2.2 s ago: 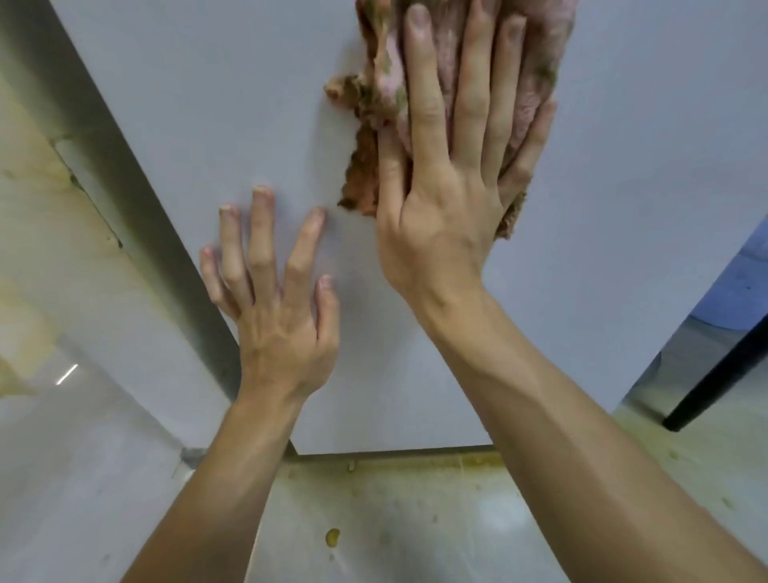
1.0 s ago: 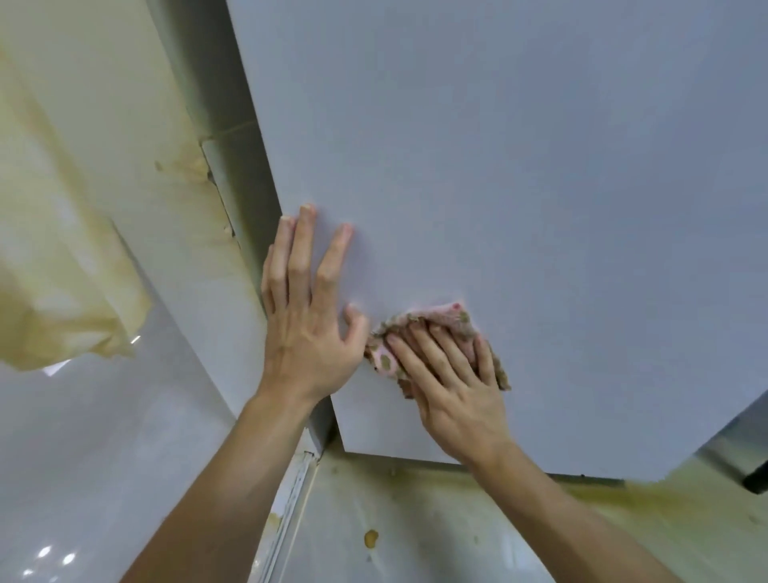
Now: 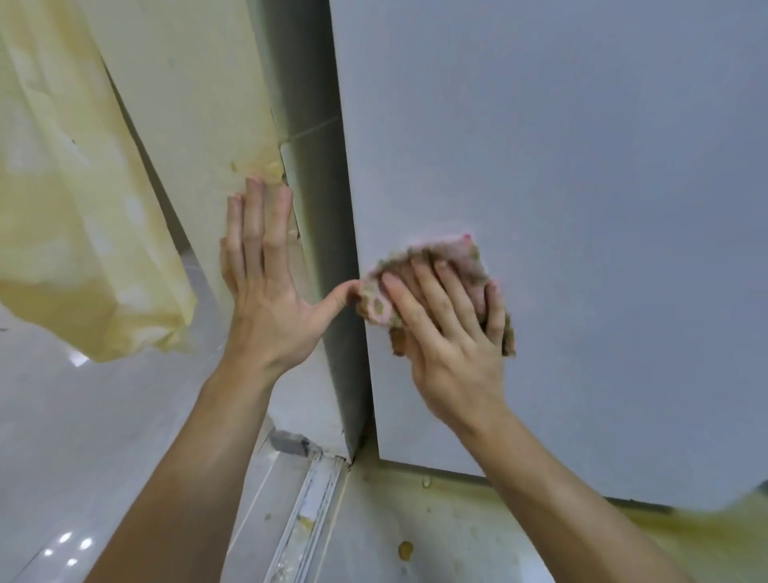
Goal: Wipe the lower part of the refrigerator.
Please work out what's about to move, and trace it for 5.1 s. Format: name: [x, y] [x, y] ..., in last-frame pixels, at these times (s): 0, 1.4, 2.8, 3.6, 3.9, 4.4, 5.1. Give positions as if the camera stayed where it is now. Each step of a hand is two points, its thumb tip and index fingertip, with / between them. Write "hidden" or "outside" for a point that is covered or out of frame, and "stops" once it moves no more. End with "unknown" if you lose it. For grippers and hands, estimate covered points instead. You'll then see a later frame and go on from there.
pink floral cleaning cloth: [434, 292] [478, 408] [630, 334] [689, 343] [671, 410] outside outside
left hand: [357, 271]/[273, 190] [408, 326]/[395, 271] [514, 342]/[535, 266] [542, 343]/[582, 272] [548, 343]/[587, 271] [566, 345]/[599, 271] [585, 348]/[605, 273]
right hand: [425, 319]/[402, 273] [492, 424]/[449, 396] [605, 353]/[625, 302] [661, 363]/[690, 316] [648, 425]/[666, 377] [726, 382]/outside outside

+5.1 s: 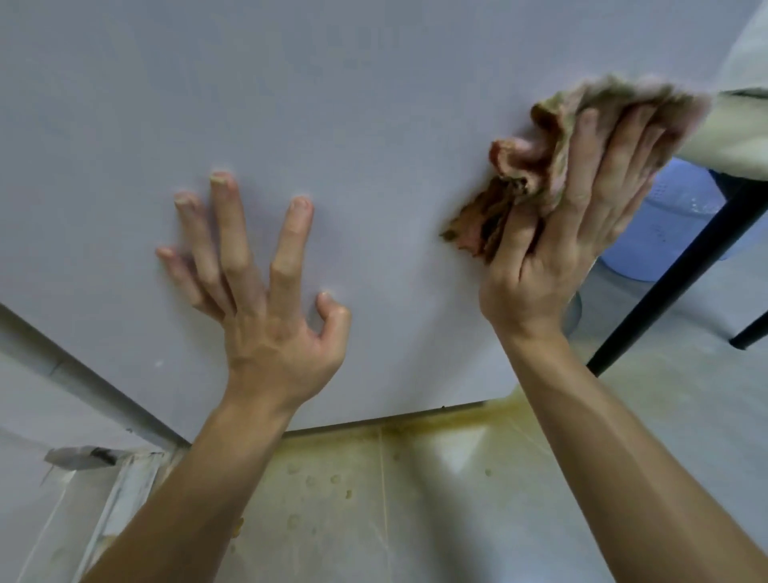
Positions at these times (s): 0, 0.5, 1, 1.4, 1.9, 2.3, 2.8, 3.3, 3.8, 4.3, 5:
pink floral cleaning cloth: [570, 156] [530, 280] [551, 287] [501, 365] [391, 349] [373, 325] [318, 378] [169, 221] [275, 397] [179, 330] [19, 187]
left hand: [321, 283]/[292, 188] [354, 278]/[347, 192] [350, 280]/[344, 195] [345, 279]/[333, 204] [270, 272]/[237, 198] [250, 283]/[228, 207] [178, 306]/[157, 223] [84, 285]/[33, 204] [64, 319]/[11, 245] [45, 316]/outside outside
right hand: [540, 192]/[592, 129] [499, 290]/[553, 227] [547, 277]/[598, 249] [485, 364]/[514, 371] [373, 367]/[352, 339] [362, 335]/[335, 306] [340, 397]/[280, 372] [137, 260]/[81, 194] [303, 414]/[236, 389] [198, 348]/[121, 323] [59, 227]/outside

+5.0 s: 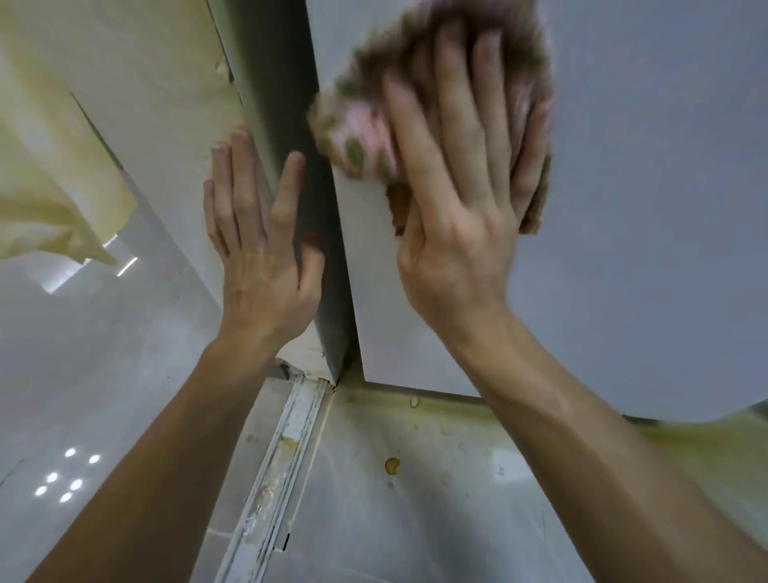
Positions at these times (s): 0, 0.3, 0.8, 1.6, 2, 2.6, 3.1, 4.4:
pink floral cleaning cloth: [438, 108] [410, 360] [382, 287] [538, 177] [477, 373] [565, 297] [674, 272] [703, 343]
left hand: [297, 234]/[282, 151] [289, 240]/[244, 153] [284, 220]/[241, 151] [363, 247]/[335, 182] [409, 255]/[394, 191] [444, 263]/[454, 185] [491, 277]/[525, 192] [565, 292]/[646, 188]
right hand: [439, 154]/[424, 76] [429, 385]/[385, 352] [393, 307]/[356, 276] [539, 224]/[529, 161] [484, 390]/[453, 362] [580, 327]/[546, 287] [723, 279]/[694, 230] [693, 358]/[704, 315]

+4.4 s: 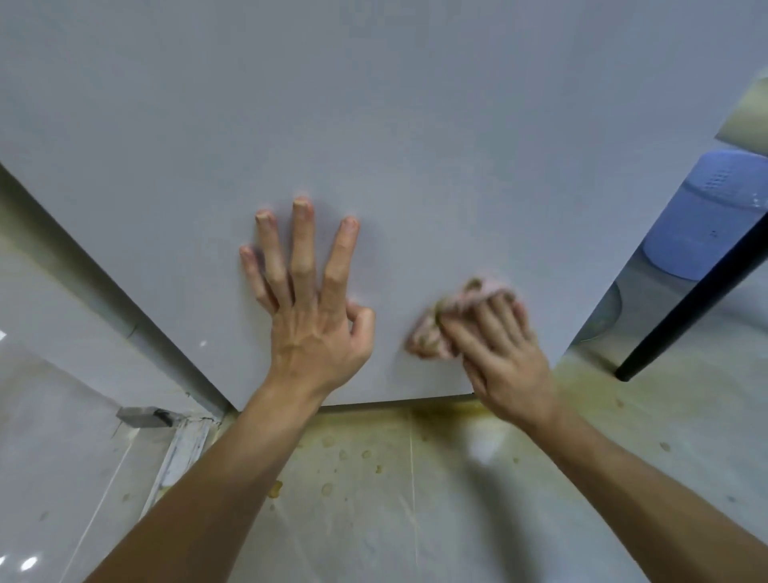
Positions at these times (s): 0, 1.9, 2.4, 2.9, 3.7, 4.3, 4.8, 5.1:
pink floral cleaning cloth: [466, 320] [462, 392] [388, 392] [400, 383] [323, 409] [384, 378] [336, 387] [305, 393]
left hand: [339, 298]/[336, 208] [318, 311]/[288, 249] [264, 320]/[223, 267] [245, 322]/[210, 271] [197, 322]/[161, 273] [190, 328]/[154, 271] [125, 326]/[64, 265] [121, 319]/[42, 268]
right hand: [470, 333]/[453, 297] [457, 396]/[440, 381] [375, 385]/[389, 390] [385, 378]/[426, 373] [323, 394]/[314, 404] [371, 374]/[407, 370] [363, 408]/[315, 380] [316, 419]/[274, 389]

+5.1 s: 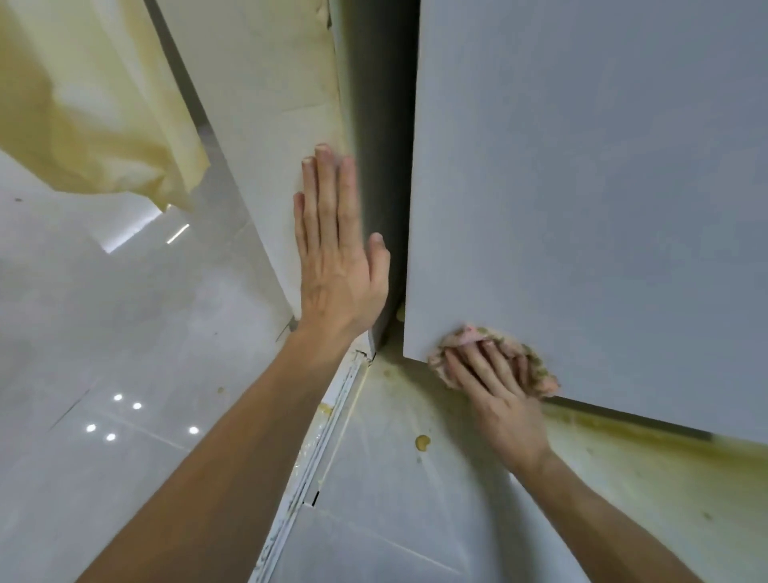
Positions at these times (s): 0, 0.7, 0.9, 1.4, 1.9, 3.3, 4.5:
pink floral cleaning cloth: [490, 362] [486, 374] [423, 340] [564, 389] [492, 209] [605, 313] outside
left hand: [368, 236]/[330, 165] [374, 231]/[324, 168] [377, 230]/[328, 169] [386, 248]/[349, 193] [389, 252]/[360, 200] [443, 238]/[437, 151] [595, 178]/[623, 61]
right hand: [496, 392]/[457, 347] [496, 399]/[452, 363] [431, 355]/[394, 328] [569, 422]/[541, 362] [476, 227]/[473, 174] [627, 328]/[575, 273] outside

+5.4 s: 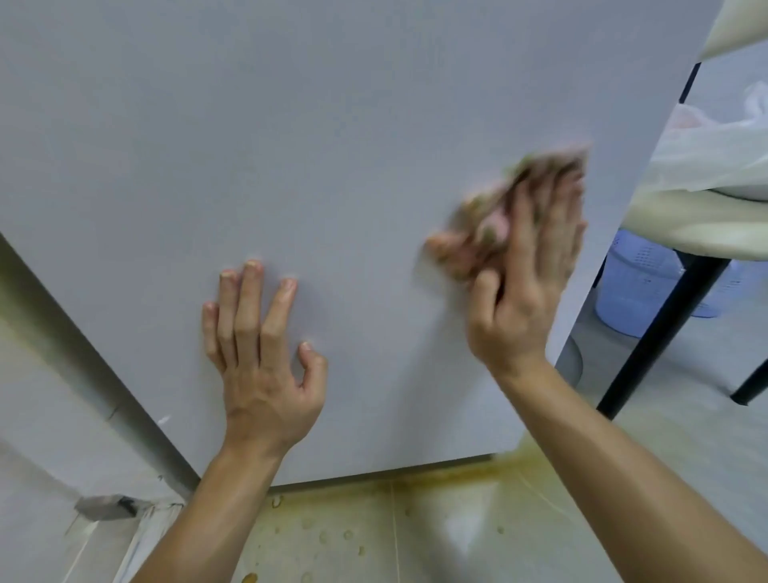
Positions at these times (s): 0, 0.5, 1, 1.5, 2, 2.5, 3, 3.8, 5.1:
pink floral cleaning cloth: [510, 216] [537, 283] [522, 355] [499, 399] [366, 422] [516, 405] [349, 380] [370, 245] [379, 248]
left hand: [297, 336]/[276, 275] [297, 339]/[277, 277] [295, 338]/[273, 279] [277, 344]/[252, 285] [263, 343]/[236, 290] [265, 347]/[235, 290] [247, 341]/[216, 285] [202, 319]/[164, 258] [141, 275]/[99, 192]
right hand: [498, 256]/[528, 182] [522, 293]/[565, 236] [519, 345]/[570, 322] [484, 398]/[521, 390] [380, 431]/[330, 408] [526, 393]/[561, 385] [346, 391]/[313, 368] [356, 280]/[385, 215] [421, 271]/[386, 217]

